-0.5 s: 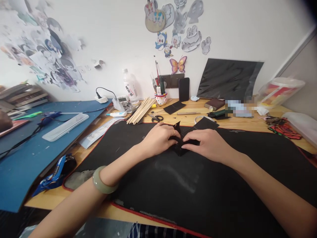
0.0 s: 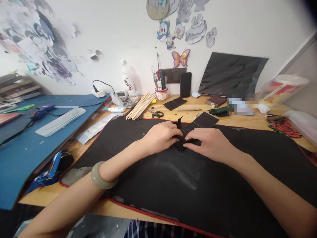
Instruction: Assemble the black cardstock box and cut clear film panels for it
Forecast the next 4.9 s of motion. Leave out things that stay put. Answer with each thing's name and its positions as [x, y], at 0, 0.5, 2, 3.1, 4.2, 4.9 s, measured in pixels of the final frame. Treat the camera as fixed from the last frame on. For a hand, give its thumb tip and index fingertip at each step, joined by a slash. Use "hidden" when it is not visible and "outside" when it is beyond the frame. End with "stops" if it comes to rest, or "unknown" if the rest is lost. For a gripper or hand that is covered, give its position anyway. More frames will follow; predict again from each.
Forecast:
black cardstock box with cutouts: [181, 137] [180, 138] [198, 109] [196, 108] [184, 130] [187, 123]
left hand: [178, 139]/[182, 137] [178, 138]/[184, 135] [195, 126]/[194, 118] [191, 127]/[190, 119] [183, 148]/[189, 135] [169, 131]/[168, 132]
right hand: [186, 144]/[186, 142] [187, 142]/[184, 142] [215, 115]/[214, 113] [215, 117]/[219, 111] [186, 144]/[184, 148] [215, 106]/[212, 108]

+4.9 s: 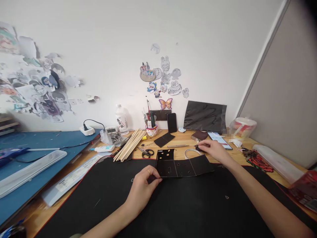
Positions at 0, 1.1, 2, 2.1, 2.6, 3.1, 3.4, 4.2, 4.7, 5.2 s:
black cardstock box with cutouts: [176, 167] [168, 166] [158, 154] [158, 154] [158, 154] [162, 167] [166, 168] stops
white tape roll: [193, 154] [180, 144] [176, 156] [175, 157] [186, 158] [184, 161] [185, 159] [186, 161] [182, 163] [182, 165]
left hand: [159, 178]/[159, 180] [150, 161]/[149, 157] [170, 165]/[168, 166] [169, 164]/[167, 167] [165, 166]/[166, 168] [147, 151]/[153, 153] [153, 156]/[157, 158] [166, 164]/[165, 160] [166, 163]/[168, 161] [165, 163]/[165, 163]
right hand: [198, 147]/[196, 147] [180, 146]/[180, 148] [167, 173]/[162, 157] [168, 168]/[164, 159] [174, 162]/[175, 161] [171, 154]/[174, 155] [172, 151]/[174, 152] [168, 158]/[172, 159] stops

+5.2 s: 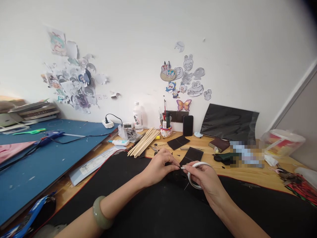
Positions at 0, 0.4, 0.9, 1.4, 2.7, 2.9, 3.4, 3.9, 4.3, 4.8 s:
black cardstock box with cutouts: [182, 175] [180, 176] [180, 174] [187, 179] [189, 166] [187, 166] [187, 166] [188, 169] [192, 174] [194, 182]
white tape roll: [200, 175] [197, 176] [197, 171] [199, 173] [202, 170] [202, 170] [204, 169] [196, 182] [216, 172] [219, 171]
left hand: [180, 168]/[180, 168] [179, 166]/[179, 167] [177, 165]/[177, 167] [186, 171]/[187, 167] [185, 171]/[184, 174] [184, 172]/[184, 175] [186, 174]/[184, 176] [186, 180]/[184, 181] [184, 176]/[183, 179] [182, 175]/[181, 181]
right hand: [185, 164]/[187, 165] [185, 164]/[186, 165] [192, 161]/[189, 162] [189, 163]/[187, 164] [185, 172]/[188, 175] [186, 173]/[188, 177] [188, 174]/[189, 177] [186, 174]/[189, 177] [206, 160]/[207, 159] [216, 163]/[216, 164]

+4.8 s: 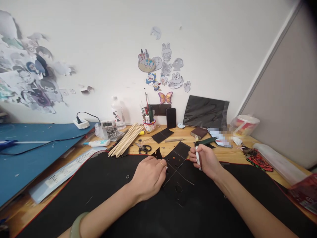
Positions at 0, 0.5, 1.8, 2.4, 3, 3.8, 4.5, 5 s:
black cardstock box with cutouts: [176, 172] [175, 169] [167, 167] [170, 171] [169, 170] [168, 170] [168, 171] [168, 173]
short white tape strip: hidden hidden [156, 149] [171, 167] [171, 157] [168, 162] [169, 162] [169, 164]
left hand: [164, 168]/[164, 173] [167, 172]/[164, 173] [159, 147]/[155, 149] [174, 166]/[165, 165] [164, 172]/[162, 169] [167, 166]/[164, 160] [167, 165]/[164, 161] [167, 166]/[164, 165]
right hand: [196, 150]/[196, 152] [191, 143]/[185, 151] [193, 155]/[194, 152] [173, 168]/[171, 168] [176, 156]/[174, 156] [173, 159]/[170, 160] [173, 160]/[170, 161] [171, 164]/[167, 162]

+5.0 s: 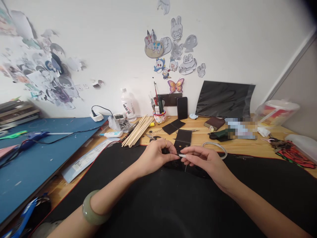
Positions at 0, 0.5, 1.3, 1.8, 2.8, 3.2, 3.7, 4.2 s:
black cardstock box with cutouts: [181, 164] [183, 156] [182, 162] [182, 165] [185, 146] [184, 143] [182, 139] [182, 140]
short white tape strip: [182, 155] [179, 147] [186, 152] [188, 154] [193, 140] [192, 143] [198, 141] hidden
left hand: [180, 157]/[176, 156] [176, 150]/[171, 151] [179, 153]/[179, 153] [179, 155]/[181, 156] [186, 154]/[168, 129] [187, 157]/[181, 133] [181, 155]/[185, 135] [181, 155]/[187, 135]
right hand: [185, 155]/[180, 153] [214, 166]/[202, 158] [188, 159]/[189, 157] [187, 160]/[190, 159] [195, 143]/[196, 147] [195, 147]/[196, 148] [198, 145]/[200, 149] [199, 147]/[201, 153]

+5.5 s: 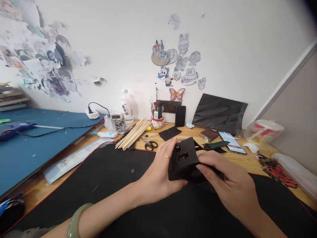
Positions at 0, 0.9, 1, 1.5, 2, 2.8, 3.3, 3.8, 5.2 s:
black cardstock box with cutouts: [185, 161] [186, 180] [186, 180] [179, 174] [171, 171] [165, 177] [164, 178] [165, 178] [162, 174]
left hand: [184, 182]/[178, 137] [168, 147]/[168, 141] [173, 152]/[172, 149] [163, 153]/[167, 154] [148, 148]/[152, 147] [144, 155]/[148, 156] [138, 154]/[146, 149] [144, 198]/[144, 154] [162, 195]/[158, 157]
right hand: [198, 166]/[195, 164] [199, 154]/[195, 153] [194, 159]/[190, 154] [190, 161]/[186, 154] [198, 152]/[196, 153] [200, 164]/[199, 164] [201, 159]/[202, 161] [199, 167]/[195, 160] [164, 149]/[160, 152]

